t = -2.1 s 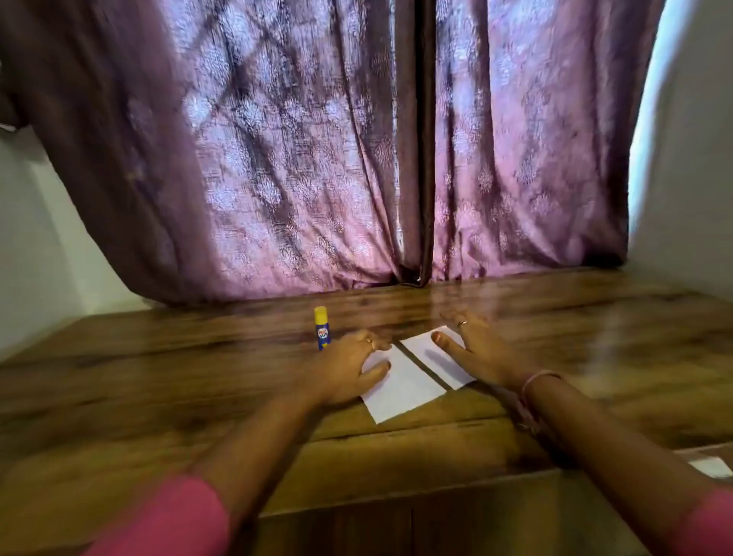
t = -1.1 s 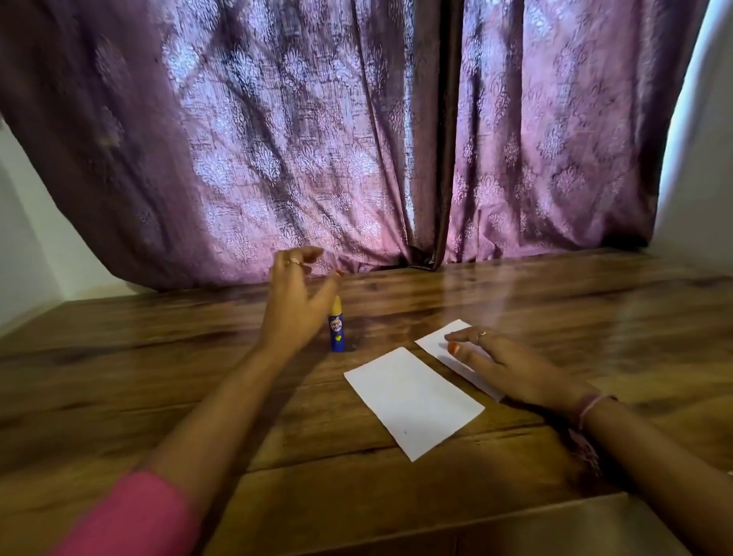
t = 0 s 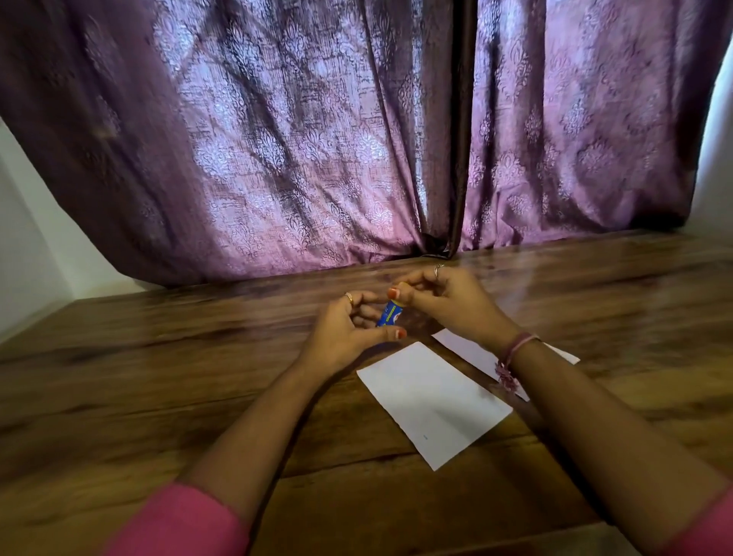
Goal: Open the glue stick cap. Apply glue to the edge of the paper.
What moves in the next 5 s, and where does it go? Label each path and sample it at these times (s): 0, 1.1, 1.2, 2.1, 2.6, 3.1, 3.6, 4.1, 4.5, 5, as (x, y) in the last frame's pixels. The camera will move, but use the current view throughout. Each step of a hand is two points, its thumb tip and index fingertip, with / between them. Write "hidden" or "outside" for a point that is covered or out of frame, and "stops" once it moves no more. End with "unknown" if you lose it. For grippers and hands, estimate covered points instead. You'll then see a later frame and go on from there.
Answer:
blue glue stick: (391, 313) (336, 303) (334, 304) (358, 282) (367, 285) (363, 284) (365, 282) (358, 278) stops
yellow glue stick cap: (400, 293) (369, 325) (350, 348) (332, 397) stops
left hand: (405, 332)/(391, 305) (343, 310)/(340, 300) (340, 310)/(341, 300) (365, 286)/(365, 283) (376, 298)/(374, 289) (363, 295)/(371, 285) (374, 283)/(372, 281) (362, 279)/(367, 285) stops
right hand: (394, 293)/(394, 289) (376, 331)/(364, 313) (358, 350)/(342, 334) (355, 321)/(370, 310) (366, 318)/(365, 319) (373, 311)/(359, 310) (371, 315)/(363, 310) (376, 297)/(359, 307) (369, 316)/(364, 320) (364, 316)/(357, 312)

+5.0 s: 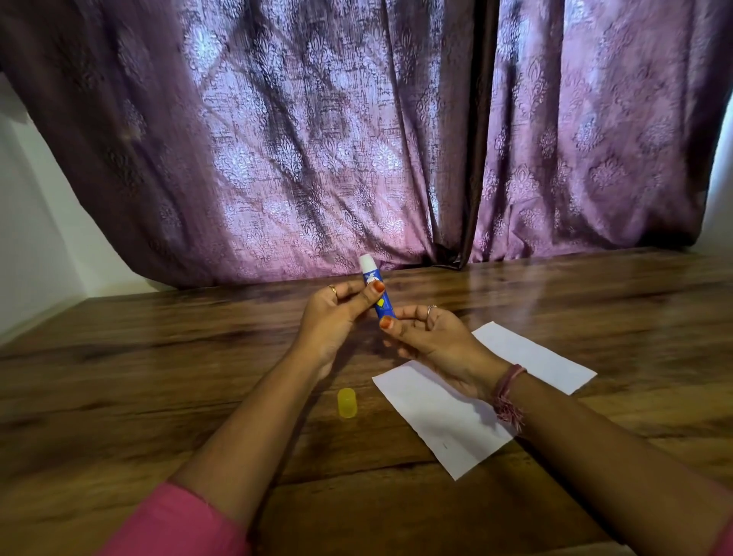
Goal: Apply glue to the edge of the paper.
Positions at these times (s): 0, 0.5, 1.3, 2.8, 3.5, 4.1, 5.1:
blue glue stick: (377, 288) (380, 290) (382, 291) (427, 280) (473, 292) (472, 304) (476, 309)
yellow glue stick cap: (347, 402) (347, 402) (347, 402) (347, 402) (347, 402) (347, 402) (326, 399)
left hand: (384, 289)/(385, 292) (388, 292)/(389, 297) (391, 291)/(391, 299) (391, 339)/(391, 336) (392, 390)/(374, 407) (384, 401)/(382, 371) (335, 418)/(337, 384)
right hand: (385, 322)/(377, 318) (391, 318)/(378, 323) (393, 316)/(376, 320) (435, 291)/(427, 284) (490, 294)/(474, 294) (479, 296)/(469, 300) (483, 295)/(468, 303)

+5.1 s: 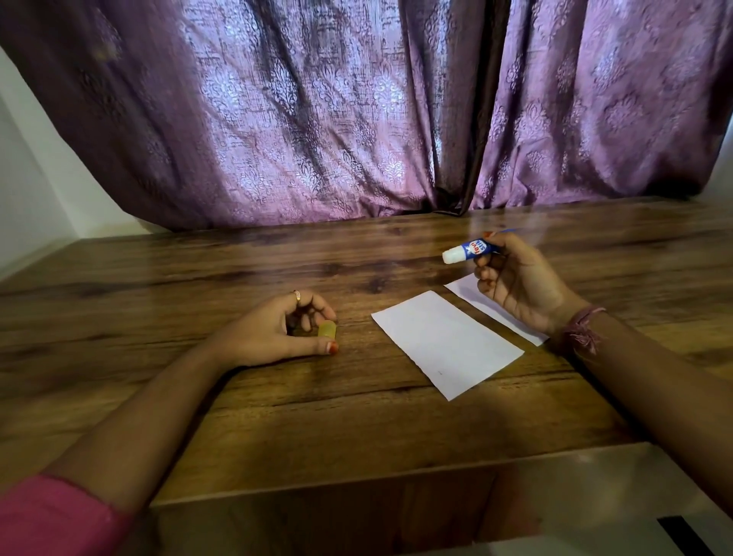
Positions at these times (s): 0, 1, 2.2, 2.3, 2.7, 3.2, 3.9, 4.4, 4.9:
blue glue stick: (476, 249) (472, 249) (478, 236) (474, 241) (462, 270) (463, 278) (461, 277) (462, 281) (463, 284)
yellow glue stick cap: (326, 331) (347, 280) stops
larger white paper sheet: (444, 340) (444, 340) (426, 356) stops
left hand: (335, 349)/(337, 319) (348, 290)/(348, 266) (395, 347)/(404, 323) (394, 345)/(405, 320) (403, 344)/(404, 322) stops
right hand: (485, 235)/(469, 243) (479, 237)/(464, 242) (475, 239)/(463, 234) (469, 246)/(459, 241) (455, 271)/(453, 278) (454, 284)/(453, 288) (450, 284)/(450, 285) (452, 287)/(450, 285) (453, 291)/(452, 292)

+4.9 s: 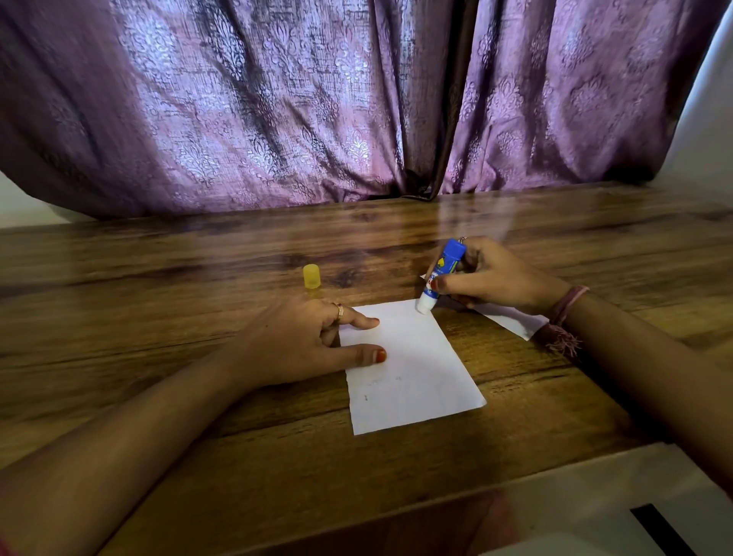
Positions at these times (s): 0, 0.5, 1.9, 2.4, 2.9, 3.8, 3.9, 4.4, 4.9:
blue glue stick: (442, 274) (442, 274) (450, 298) (450, 296) (454, 309) (456, 315) (456, 312) (456, 317) (459, 324)
right hand: (431, 282)/(430, 283) (431, 282)/(432, 284) (439, 305)/(442, 307) (442, 302)/(442, 305) (444, 313)/(444, 317) (446, 322)/(447, 322) (447, 318)/(445, 320) (450, 323)/(450, 325) (447, 330)/(450, 331)

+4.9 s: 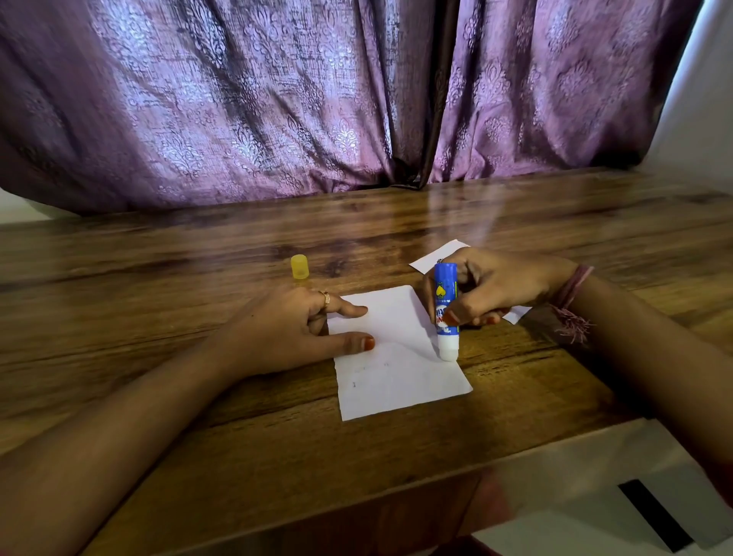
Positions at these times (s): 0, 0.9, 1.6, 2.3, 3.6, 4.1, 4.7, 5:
blue glue stick: (447, 311) (485, 308) (487, 332) (491, 339) (507, 311) (503, 318) stops
larger white paper sheet: (394, 350) (394, 350) (394, 350) (394, 350) (394, 335) stops
left hand: (366, 339)/(367, 310) (368, 339)/(368, 309) (370, 339)/(368, 309) (369, 338)/(367, 308) (378, 340)/(364, 295) stops
right hand: (435, 317)/(439, 318) (466, 307)/(476, 330) (463, 339)/(473, 343) (471, 344)/(477, 347) (489, 307)/(497, 328) (484, 320)/(494, 329) (484, 314)/(505, 328) (485, 315)/(505, 330)

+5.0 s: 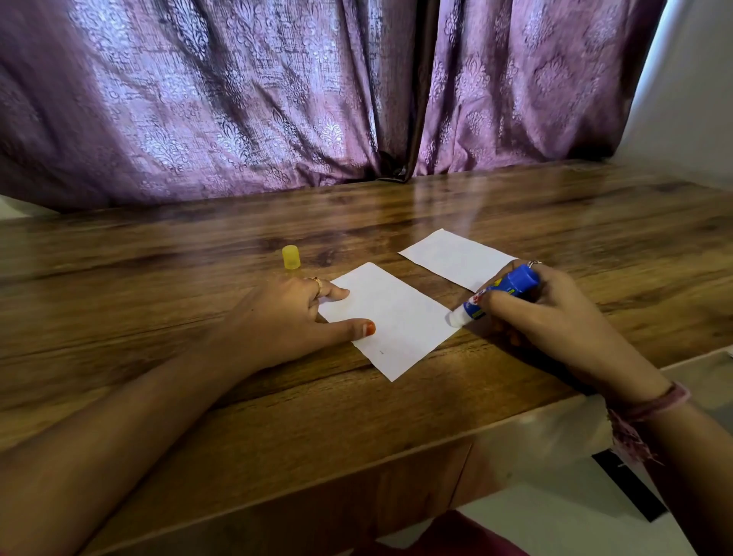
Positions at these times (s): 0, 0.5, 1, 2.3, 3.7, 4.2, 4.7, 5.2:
blue glue stick: (491, 296) (483, 305) (471, 310) (440, 327) (480, 290) (509, 290) (511, 291) (497, 286)
larger white paper sheet: (385, 318) (385, 318) (385, 318) (385, 318) (380, 311) (370, 315) (372, 319) (364, 322)
left hand: (374, 319)/(358, 281) (373, 321)/(358, 283) (374, 320)/(359, 283) (371, 320)/(357, 283) (376, 316)/(331, 292) (318, 278)/(335, 274) (362, 322)/(355, 333) (354, 318)/(375, 282)
right hand: (473, 295)/(491, 307) (462, 303)/(482, 313) (450, 313)/(467, 320) (417, 338)/(435, 334) (464, 282)/(482, 309) (496, 287)/(482, 298) (495, 285)/(503, 305) (486, 282)/(479, 290)

